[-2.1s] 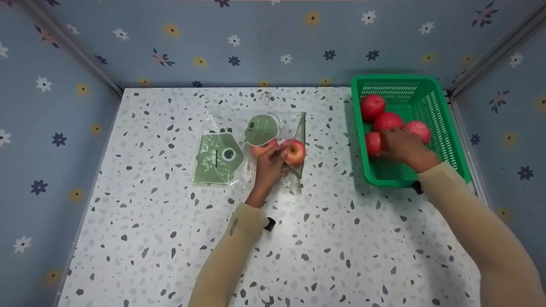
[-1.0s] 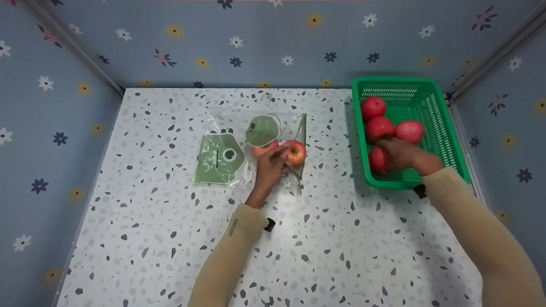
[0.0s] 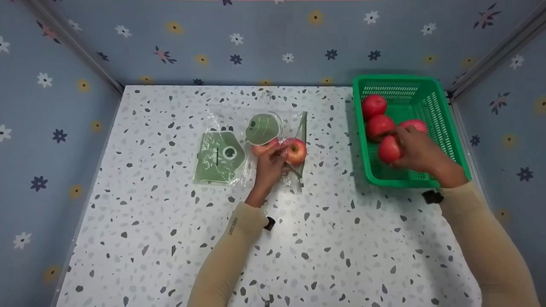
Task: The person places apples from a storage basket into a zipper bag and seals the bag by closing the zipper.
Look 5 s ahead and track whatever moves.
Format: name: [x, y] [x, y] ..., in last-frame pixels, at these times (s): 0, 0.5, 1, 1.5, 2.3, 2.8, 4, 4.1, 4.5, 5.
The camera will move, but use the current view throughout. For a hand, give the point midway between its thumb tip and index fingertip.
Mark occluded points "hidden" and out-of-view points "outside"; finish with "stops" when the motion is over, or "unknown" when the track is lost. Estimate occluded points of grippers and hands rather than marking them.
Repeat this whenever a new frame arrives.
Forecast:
red apple with yellow patch: [391, 149] [383, 139] [362, 139] [337, 150] [320, 156] [315, 156] [302, 155] [302, 155] [299, 153] [297, 156]
red-yellow apple: [294, 151] [294, 151] [294, 151] [294, 151] [294, 151] [294, 151] [281, 146] [279, 146] [275, 146] [266, 149]
red apple: [264, 147] [264, 147] [264, 147] [264, 147] [264, 147] [264, 147] [253, 147] [251, 146] [246, 142] [241, 139]
right hand: [383, 147] [377, 136] [355, 138] [331, 148] [314, 152] [308, 151] [296, 150] [295, 150] [292, 149] [286, 151]

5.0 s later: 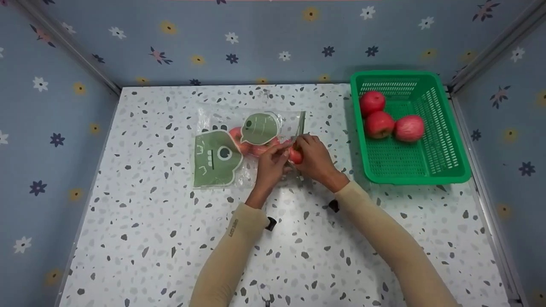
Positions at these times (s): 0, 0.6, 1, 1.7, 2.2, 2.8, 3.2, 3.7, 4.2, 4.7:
pinkish-red apple: [409, 128] [409, 128] [409, 128] [409, 128] [409, 128] [408, 128] [407, 129] [408, 129] [409, 133] [412, 139]
right hand: [284, 150] [275, 148] [274, 152] [310, 140] [337, 132] [379, 121] [399, 122] [403, 123] [404, 123] [404, 129]

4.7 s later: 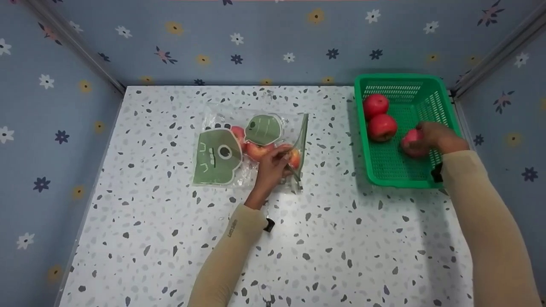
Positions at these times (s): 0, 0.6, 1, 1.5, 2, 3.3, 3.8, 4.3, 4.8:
red apple with yellow patch: [291, 157] [291, 157] [291, 157] [291, 157] [291, 157] [291, 157] [289, 156] [283, 153] [277, 152]
pinkish-red apple: [415, 142] [414, 134] [404, 127] [381, 124] [353, 132] [311, 159] [310, 157] [307, 155] [305, 151]
right hand: [407, 132] [406, 126] [396, 124] [374, 120] [346, 129] [305, 154] [304, 152] [301, 150] [298, 146]

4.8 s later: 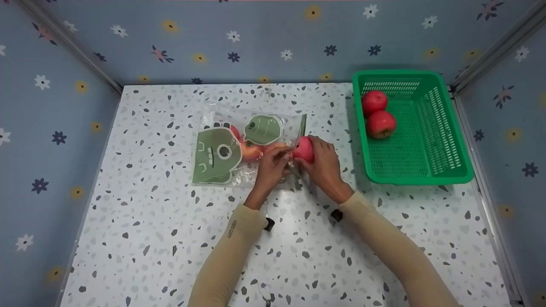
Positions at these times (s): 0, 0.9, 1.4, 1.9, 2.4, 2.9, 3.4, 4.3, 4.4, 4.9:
red apple with yellow patch: [276, 151] [269, 152] [264, 154] stops
pinkish-red apple: [304, 149] [297, 147] [291, 144] [286, 140] stops
right hand: [297, 144] [293, 142] [289, 142] [287, 139] [289, 136] [294, 141] [310, 141] [380, 119] [386, 117] [392, 114]

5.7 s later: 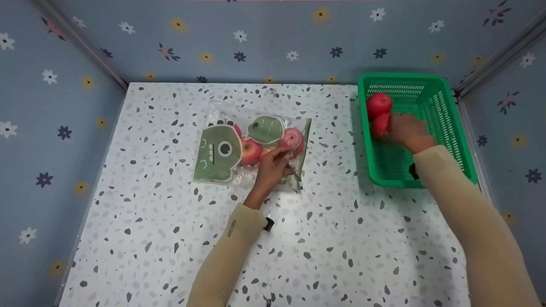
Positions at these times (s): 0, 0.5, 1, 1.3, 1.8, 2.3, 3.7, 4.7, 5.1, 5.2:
red apple: [382, 126] [382, 127] [381, 128] [381, 130] [387, 133] [391, 129] [355, 138] [325, 158] [317, 156] [315, 155]
right hand: [379, 125] [376, 122] [375, 124] [374, 127] [381, 125] [386, 123] [349, 138] [318, 156] [311, 151] [309, 151]

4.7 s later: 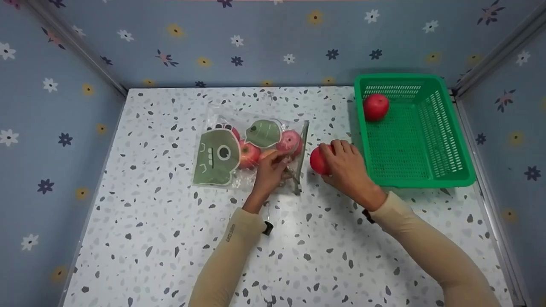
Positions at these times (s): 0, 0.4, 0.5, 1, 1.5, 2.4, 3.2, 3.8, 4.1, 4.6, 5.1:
pinkish-red apple: [289, 142] [289, 142] [289, 142] [289, 142] [285, 140] [276, 142] [267, 148] stops
red apple: [322, 159] [315, 158] [313, 157] [306, 156] [300, 156] [293, 158] [288, 150] stops
right hand: [316, 158] [309, 153] [307, 153] [301, 152] [294, 151] [285, 150] [287, 147] [306, 147] [318, 144] [350, 124] [375, 111]

